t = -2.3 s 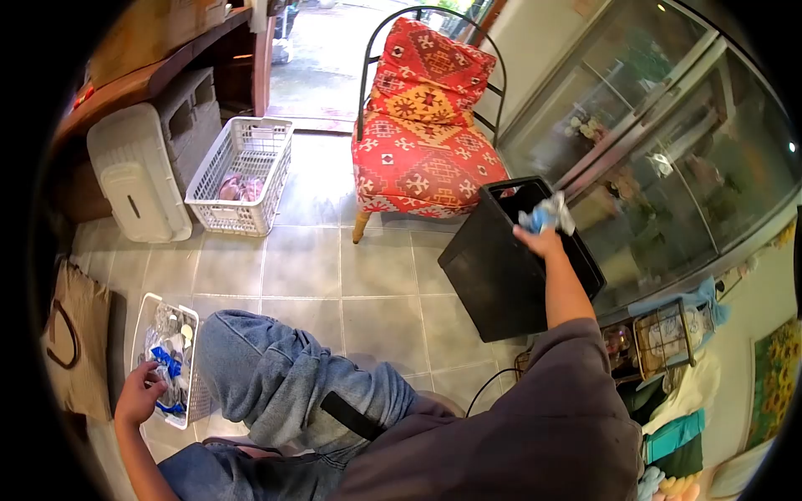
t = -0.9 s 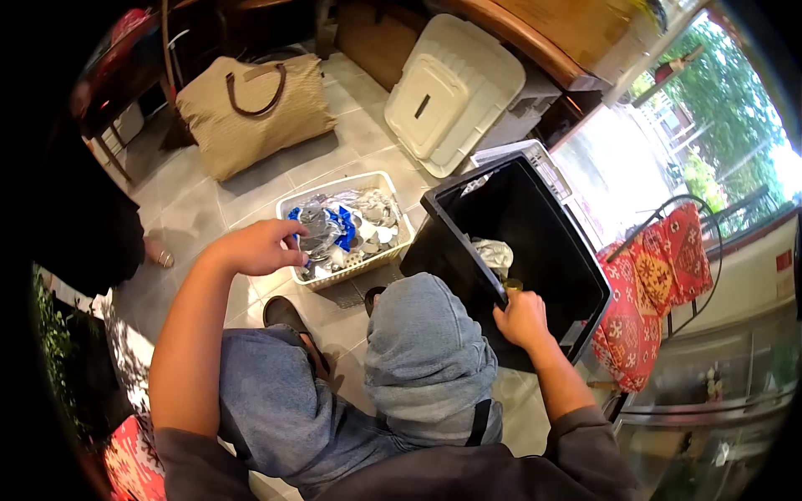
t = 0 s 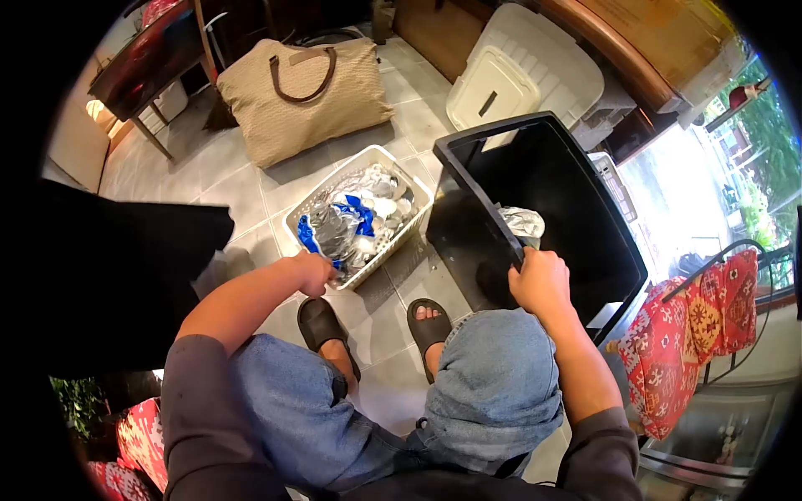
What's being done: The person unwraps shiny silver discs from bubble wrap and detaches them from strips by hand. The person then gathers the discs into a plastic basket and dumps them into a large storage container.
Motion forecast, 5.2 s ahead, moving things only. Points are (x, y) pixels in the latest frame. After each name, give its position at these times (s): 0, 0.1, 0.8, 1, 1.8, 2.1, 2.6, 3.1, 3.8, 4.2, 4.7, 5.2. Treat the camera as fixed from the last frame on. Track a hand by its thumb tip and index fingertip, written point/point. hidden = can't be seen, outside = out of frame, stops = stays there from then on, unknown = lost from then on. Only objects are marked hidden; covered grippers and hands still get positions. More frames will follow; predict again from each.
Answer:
shallow white plastic basket: (360, 218) (347, 227) stops
blue and silver foil bag: (333, 229) (333, 229) (314, 230) (324, 219) (549, 234) stops
flat white plastic pouch: hidden hidden hidden hidden (340, 226) (330, 220) (335, 192) (328, 197) (352, 184) (335, 150) (375, 160) (498, 111)
left hand: (319, 295)/(329, 280) (302, 296)/(304, 286) (306, 253)/(305, 243) (303, 221)/(303, 219) (370, 203)/(361, 191) (345, 256)/(339, 230) (308, 197)/(313, 197) (312, 180)/(313, 186) (327, 186)/(335, 169) (313, 139)/(305, 124) (349, 137)/(342, 135) (317, 163)/(319, 156)
right hand: (515, 268)/(525, 265) (516, 263)/(527, 260) (347, 349)/(343, 329) (353, 343)/(351, 338) (384, 371)/(365, 349) (375, 353)/(365, 339) (382, 361)/(368, 345) (372, 359)/(359, 343) (368, 360)/(357, 348) (363, 363)/(352, 349) (413, 160)/(428, 145) (539, 139)/(551, 126)

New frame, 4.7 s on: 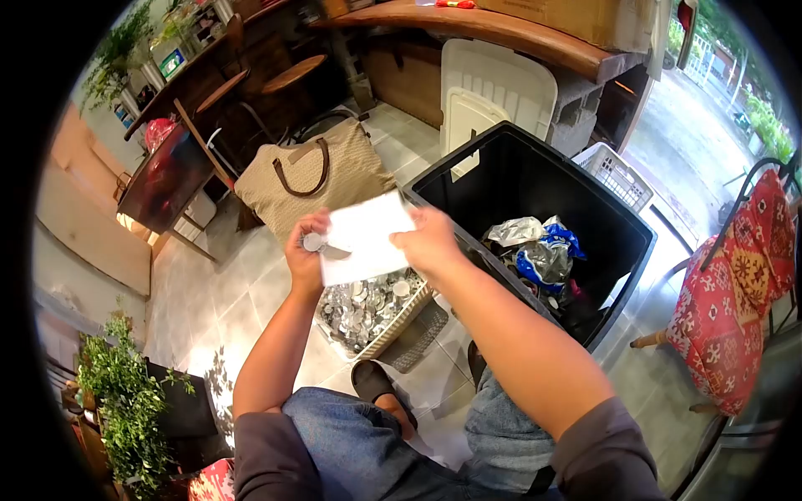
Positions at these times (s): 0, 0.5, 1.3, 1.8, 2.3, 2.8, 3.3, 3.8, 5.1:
flat white plastic pouch: (367, 237) (451, 159) (524, 236) stops
tangled bunch of silver disc garlands: (365, 306) (365, 306) (365, 306) (369, 287) (353, 285) (367, 293) (366, 290) (341, 284) (252, 318)
left hand: (331, 229)/(324, 230) (324, 251)/(324, 245) (387, 323)/(384, 282) (370, 304)/(371, 299) (311, 256)/(313, 251) (392, 304)/(364, 265) (380, 317)/(381, 301) (308, 247)/(309, 239) (152, 325)/(155, 313)
right hand: (390, 231)/(402, 212) (480, 175)/(490, 156) (406, 213)/(429, 185) (411, 216)/(423, 193) (403, 214)/(417, 192) (391, 219)/(403, 199) (394, 214)/(403, 198) (388, 226)/(395, 211) (381, 282)/(377, 268)

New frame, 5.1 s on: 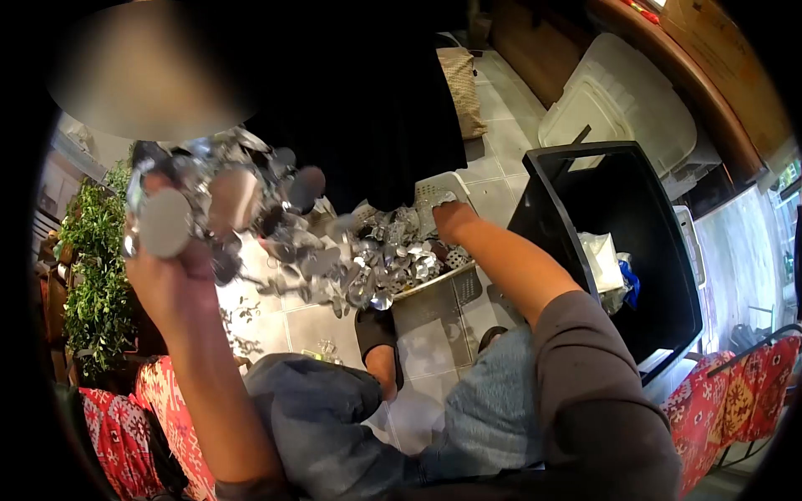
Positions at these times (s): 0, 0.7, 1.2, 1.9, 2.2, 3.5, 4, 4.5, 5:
tangled bunch of silver disc garlands: (294, 234) (268, 233) (266, 224) (340, 284) (371, 307) stops
clear bubble wrap bag: (432, 208) (394, 185) (388, 143) hidden hidden (519, 190) (413, 282) (441, 253) (443, 259)
left hand: (143, 207)/(153, 189) (148, 205)/(151, 174) (177, 174)/(167, 158) unknown
right hand: (442, 233)/(443, 216) (410, 171)/(415, 164) (418, 54)/(423, 69) unknown

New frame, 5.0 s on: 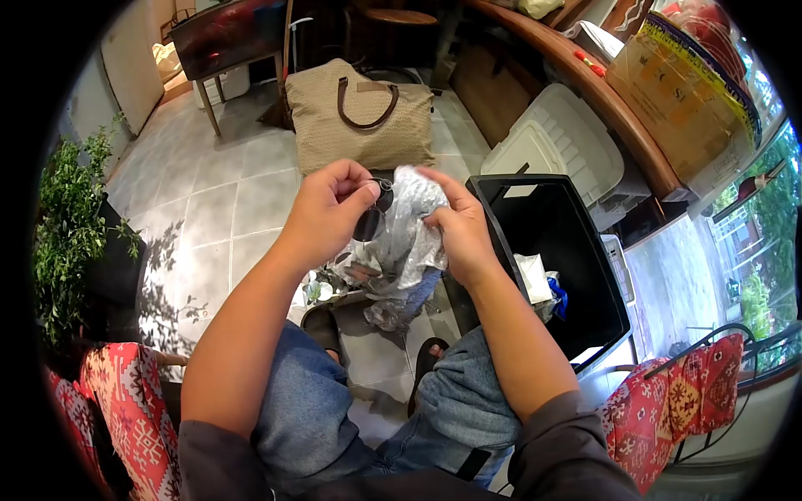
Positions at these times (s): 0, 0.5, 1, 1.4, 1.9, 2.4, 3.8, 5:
clear bubble wrap bag: (407, 240) (409, 253) (407, 254) (407, 257) (411, 255) (412, 254) (423, 256) (410, 254)
short strand of silver discs: (375, 207) (369, 211) (378, 217) (375, 213) (384, 218) (366, 201) (388, 231) (387, 216)
left hand: (376, 188)/(370, 188) (381, 198)/(376, 197) (392, 210)/(389, 209) (391, 199)/(391, 200) (397, 213)/(397, 215) (385, 201)/(383, 180) (395, 214)/(397, 209) (476, 498)/outside
right hand: (425, 216)/(416, 171) (400, 220)/(401, 211) (403, 218)/(403, 210) (400, 222)/(402, 215) (412, 209)/(415, 204) (411, 212)/(413, 201) (415, 214)/(411, 209) (416, 209)/(416, 205)

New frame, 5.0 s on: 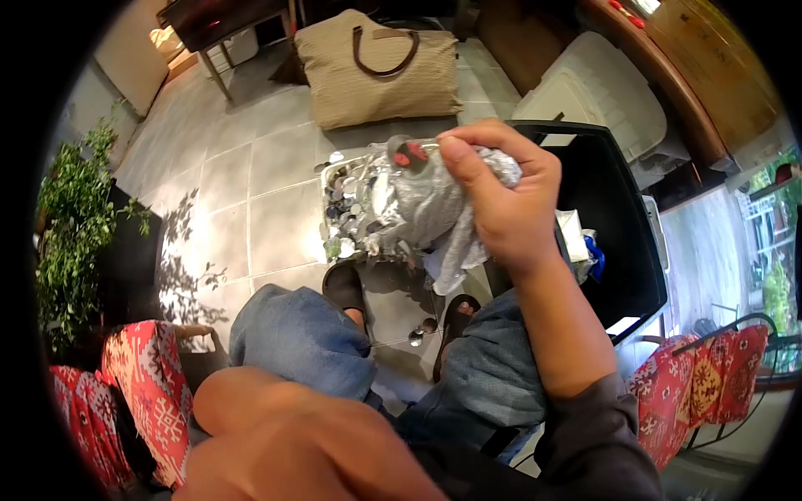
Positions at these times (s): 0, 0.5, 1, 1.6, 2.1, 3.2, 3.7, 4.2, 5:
clear bubble wrap bag: (436, 207) (431, 210) (441, 206) (459, 211) (447, 220) (446, 222) (450, 253) (453, 255) (445, 256)
short strand of silver discs: (405, 158) (408, 153) (418, 152) (416, 160) (422, 151) (400, 191) (395, 224) (381, 238) (381, 252)
left hand: outside outside outside (436, 278)/(434, 246) (414, 180)/(414, 163) (388, 194)/(386, 184) (387, 197)/(384, 185) (390, 203)/(387, 194) (394, 215)/(389, 212)
right hand: (443, 148)/(443, 143) (446, 146)/(442, 143) (452, 144)/(449, 142) (453, 149)/(450, 146) (436, 160)/(438, 155) (430, 194)/(433, 182) (432, 207)/(423, 212) (430, 212)/(428, 220) (425, 199)/(423, 204)

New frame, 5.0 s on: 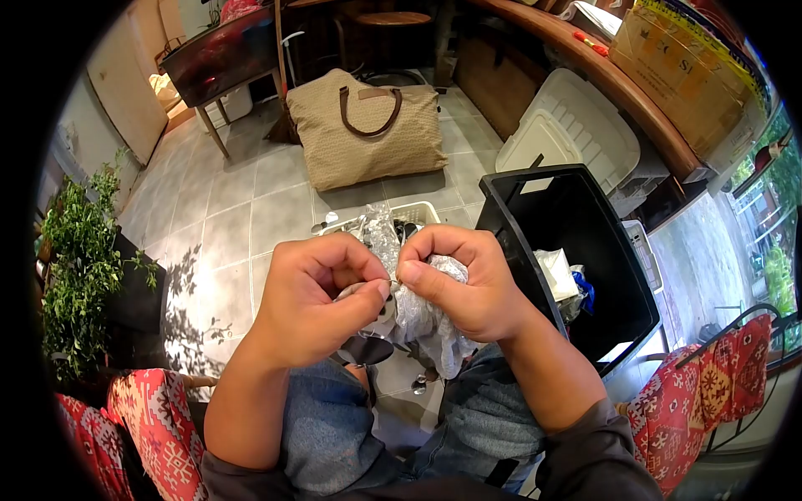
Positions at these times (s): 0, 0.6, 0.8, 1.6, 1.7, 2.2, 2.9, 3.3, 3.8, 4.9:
clear bubble wrap bag: (424, 316) (418, 320) (420, 321) (449, 283) (451, 289) (458, 268) (420, 70) (435, 191) (435, 258) (412, 326)
short strand of silver discs: (372, 316) (364, 324) (365, 325) (253, 216) (250, 216) (251, 225) (350, 218) (373, 198) (267, 202) (384, 260)
left hand: (381, 286)/(377, 283) (360, 279)/(356, 271) (361, 280)/(360, 269) (213, 190)/(214, 191) (206, 193)/(206, 194) (219, 193)/(220, 194) (317, 214)/(307, 202) (354, 201)/(357, 193) (228, 190)/(238, 189) (394, 264)/(397, 238)
right hand: (404, 272)/(404, 275) (383, 281)/(383, 286) (386, 284)/(382, 288) (444, 259)/(468, 221) (467, 294)/(476, 244) (473, 217)/(478, 216) unknown

